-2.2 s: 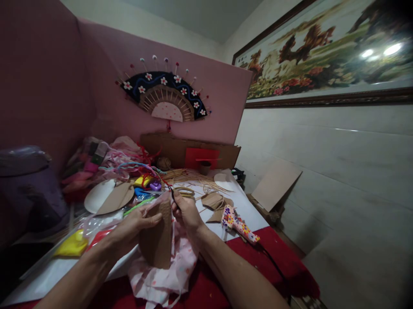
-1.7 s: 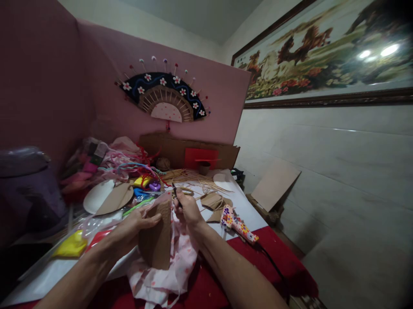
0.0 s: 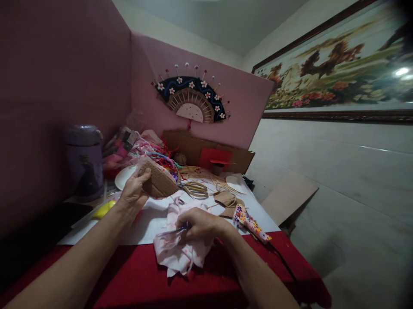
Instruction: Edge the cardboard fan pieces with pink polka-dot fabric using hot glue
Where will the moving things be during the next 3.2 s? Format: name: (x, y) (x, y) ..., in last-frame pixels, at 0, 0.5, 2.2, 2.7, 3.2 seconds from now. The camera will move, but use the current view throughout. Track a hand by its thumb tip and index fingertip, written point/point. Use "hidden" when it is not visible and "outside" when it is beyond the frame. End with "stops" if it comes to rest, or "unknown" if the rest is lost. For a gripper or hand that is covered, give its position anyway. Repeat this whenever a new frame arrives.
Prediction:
brown and dark cardboard fan piece: (158, 180) (161, 187) (144, 204) stops
black thread snips: (181, 228) (229, 180) (249, 169) (191, 165) (213, 134)
large pink polka-dot fabric: (181, 240) (202, 192) (177, 179) (173, 171) (166, 153)
left hand: (153, 170)/(150, 165) (156, 174)/(153, 168) (156, 165)/(156, 165) (170, 135)/(167, 133) (180, 89)/(182, 90)
right hand: (180, 243)/(179, 234) (227, 171)/(229, 174) (235, 174)/(241, 169) (184, 170)/(189, 170) (198, 139)/(203, 140)

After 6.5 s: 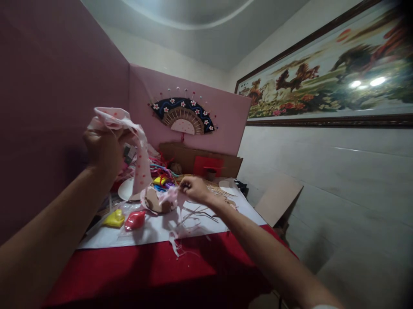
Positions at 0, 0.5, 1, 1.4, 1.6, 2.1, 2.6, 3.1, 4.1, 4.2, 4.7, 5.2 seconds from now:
brown and dark cardboard fan piece: (157, 203) (157, 203) (157, 203) (157, 203) (157, 203) (157, 203) (157, 203) (151, 189) (162, 194) (162, 194) (162, 191) (167, 178)
black thread snips: (181, 186) (220, 136) (320, 153) (318, 183) (267, 173) (199, 167) (210, 151) (201, 171) (204, 187) (205, 182) (207, 191) (207, 191)
large pink polka-dot fabric: hidden hidden (149, 147) (156, 148) (164, 149) (188, 172) (198, 162) (188, 179) (192, 180) stops
ragged pink polka-dot fabric scrap: (173, 203) (198, 168) (275, 174) (302, 230) hidden hidden hidden hidden hidden hidden hidden hidden
right hand: (183, 191)/(179, 191) (209, 137)/(214, 140) (299, 155)/(306, 156) (307, 181)/(312, 189) (259, 174)/(259, 177) (188, 172)/(194, 174) (204, 156)/(205, 157) (202, 175)/(202, 174) (207, 192)/(204, 187) (206, 190)/(205, 183) (172, 214)/(169, 209) (176, 201)/(176, 192)

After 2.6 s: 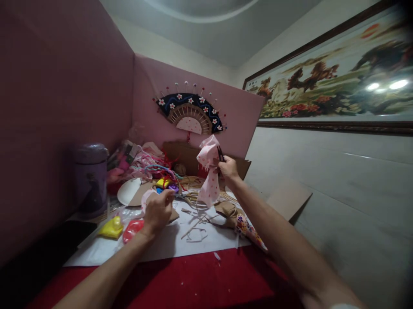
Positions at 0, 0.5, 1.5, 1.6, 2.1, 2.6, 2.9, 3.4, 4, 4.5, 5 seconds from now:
brown and dark cardboard fan piece: (170, 214) (160, 209) (164, 209) (166, 209) (164, 208) (171, 195) (186, 199) hidden hidden hidden hidden
black thread snips: (221, 154) (208, 175) (211, 192) (212, 187) (214, 197) stops
large pink polka-dot fabric: (209, 167) (195, 185) (200, 187) stops
pink polka-dot fabric semicircle: hidden hidden hidden hidden hidden hidden (174, 184) (192, 214) stops
left hand: (173, 199)/(177, 195) (145, 190)/(140, 185) (156, 204)/(144, 196) (156, 205)/(146, 196) (157, 201)/(148, 195) unknown
right hand: (214, 160)/(214, 160) (209, 179)/(209, 178) (214, 199)/(211, 192) (212, 196)/(211, 188) (175, 223)/(172, 217) (181, 210)/(181, 199) (200, 191)/(187, 202) (192, 200)/(189, 199) (191, 204)/(190, 198) stops

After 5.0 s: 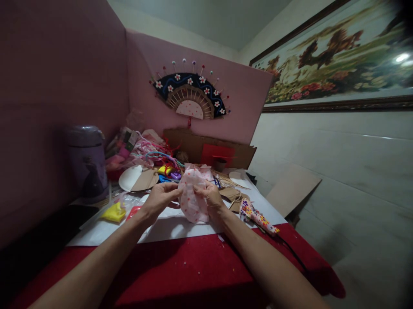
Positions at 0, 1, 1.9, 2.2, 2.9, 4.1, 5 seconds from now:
brown and dark cardboard fan piece: hidden hidden hidden hidden hidden (175, 186) (181, 201)
pink polka-dot fabric semicircle: (194, 196) hidden (191, 160) (177, 165) (141, 176) stops
pink polka-dot fabric semicircle: hidden (164, 175) (174, 185) (181, 191) (169, 181) (195, 192) (196, 207)
left hand: (187, 189)/(188, 190) (158, 177)/(156, 178) (164, 181)/(160, 183) (173, 188)/(170, 189) (172, 183)/(169, 185) (173, 179)/(173, 180) (183, 186)/(179, 192)

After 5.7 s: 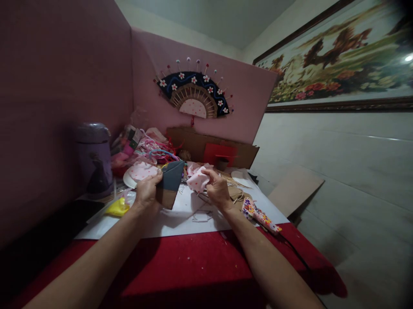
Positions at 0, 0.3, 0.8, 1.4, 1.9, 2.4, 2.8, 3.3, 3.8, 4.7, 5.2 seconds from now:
brown and dark cardboard fan piece: (170, 185) (171, 186) (178, 189) (189, 211) (185, 212) (179, 188) (191, 188) (192, 196) (204, 183) (191, 192) (193, 192)
pink polka-dot fabric semicircle: (199, 179) (201, 191) (199, 195) (201, 195) (188, 191) (197, 168) (199, 205) (175, 195) (178, 186) (181, 175) (182, 199)
left hand: (166, 171)/(165, 173) (167, 173)/(168, 173) (178, 176)/(176, 178) (194, 199)/(195, 198) (196, 200)/(195, 177) (185, 184)/(184, 176) (195, 193)/(192, 180) (174, 171)/(187, 178) (174, 174)/(176, 172) (181, 178)/(191, 173) (184, 178)/(194, 174)
right hand: (205, 182)/(199, 173) (208, 175)/(207, 180) (204, 176)/(206, 177) (197, 178)/(198, 189) (192, 207)/(188, 198) (210, 166)/(204, 178) (192, 180)/(188, 179) (193, 189)/(188, 185) (208, 171)/(203, 170) (195, 179)/(197, 182) (197, 178)/(199, 182)

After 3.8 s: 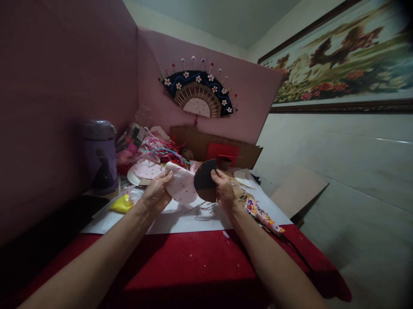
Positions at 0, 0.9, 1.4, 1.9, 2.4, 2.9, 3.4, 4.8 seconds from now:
brown and dark cardboard fan piece: (206, 181) (194, 190) (196, 191) (192, 186) (188, 184) (186, 190) (185, 192) (188, 207)
pink polka-dot fabric semicircle: (181, 184) (184, 174) (185, 197) (206, 191) (200, 194) (201, 197) (199, 196) (203, 207)
left hand: (177, 172)/(179, 170) (184, 176)/(194, 171) (187, 177)/(197, 172) (190, 183)/(189, 165) (188, 180)/(186, 165) (186, 184)/(188, 162) (189, 182)/(190, 164) (195, 195)/(201, 180)
right hand: (211, 170)/(206, 169) (198, 177)/(200, 180) (200, 176)/(202, 180) unknown

